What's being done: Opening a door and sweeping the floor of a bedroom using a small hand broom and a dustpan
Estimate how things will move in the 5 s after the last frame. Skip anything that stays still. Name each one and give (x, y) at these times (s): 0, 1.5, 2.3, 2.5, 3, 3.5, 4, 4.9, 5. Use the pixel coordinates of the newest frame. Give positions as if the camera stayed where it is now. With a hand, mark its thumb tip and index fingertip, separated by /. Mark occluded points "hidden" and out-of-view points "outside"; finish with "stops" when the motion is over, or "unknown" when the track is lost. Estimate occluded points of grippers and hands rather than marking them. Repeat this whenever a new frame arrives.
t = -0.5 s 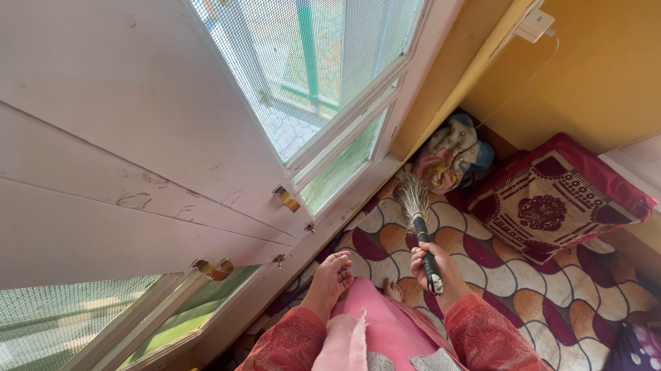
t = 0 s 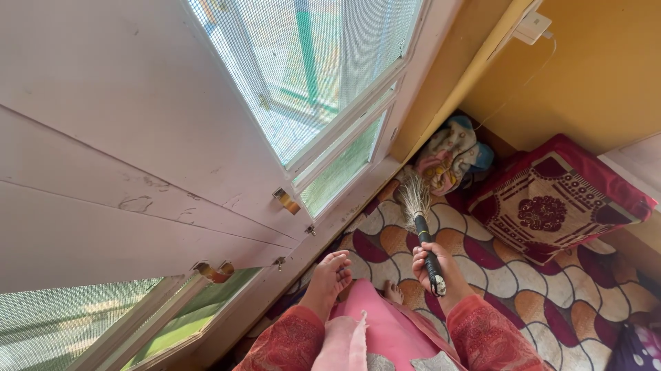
small straw hand broom with black handle: (423, 231) (415, 219) (424, 219) (424, 220) (425, 217) (426, 219) (428, 222) (457, 265) (467, 279)
left hand: (342, 256)/(347, 252) (306, 218)/(311, 206) (306, 218)/(311, 209) (306, 218)/(311, 209) (306, 218)/(310, 209) (308, 217)/(310, 207) (305, 220)/(309, 209) (343, 255)/(349, 255) (352, 253)/(359, 252)
right hand: (421, 244)/(418, 248) (414, 244)/(407, 241) (426, 244)/(424, 243) (427, 243)/(424, 241) (428, 243)/(425, 240) (429, 245)/(426, 241) (431, 248)/(428, 245) (453, 290)/(451, 287) (461, 305)/(458, 300)

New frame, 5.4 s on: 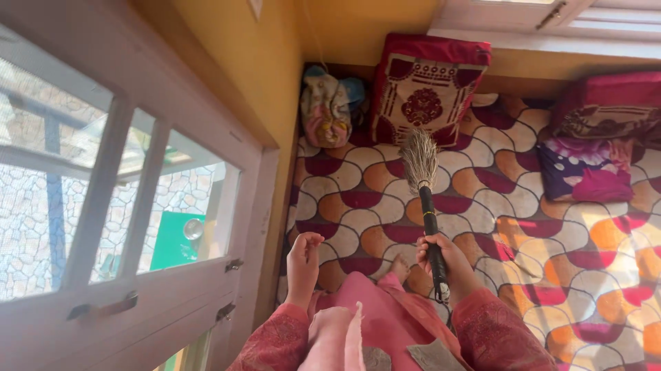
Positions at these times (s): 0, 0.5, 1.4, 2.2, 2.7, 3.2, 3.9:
small straw hand broom with black handle: (429, 212) (473, 209) (461, 229) (460, 189) (422, 175) (395, 160) (374, 176)
left hand: (312, 245)/(320, 238) (368, 232)/(377, 229) (381, 269)/(388, 265) (450, 214)/(447, 213) (435, 176)/(428, 184) (402, 157)/(392, 170) (391, 175)/(381, 181)
right hand: (424, 237)/(422, 236) (468, 231)/(464, 232) (465, 252)/(460, 254) (476, 213)/(470, 209) (444, 189)/(436, 187) (410, 153)/(405, 158) (369, 107)/(362, 108)

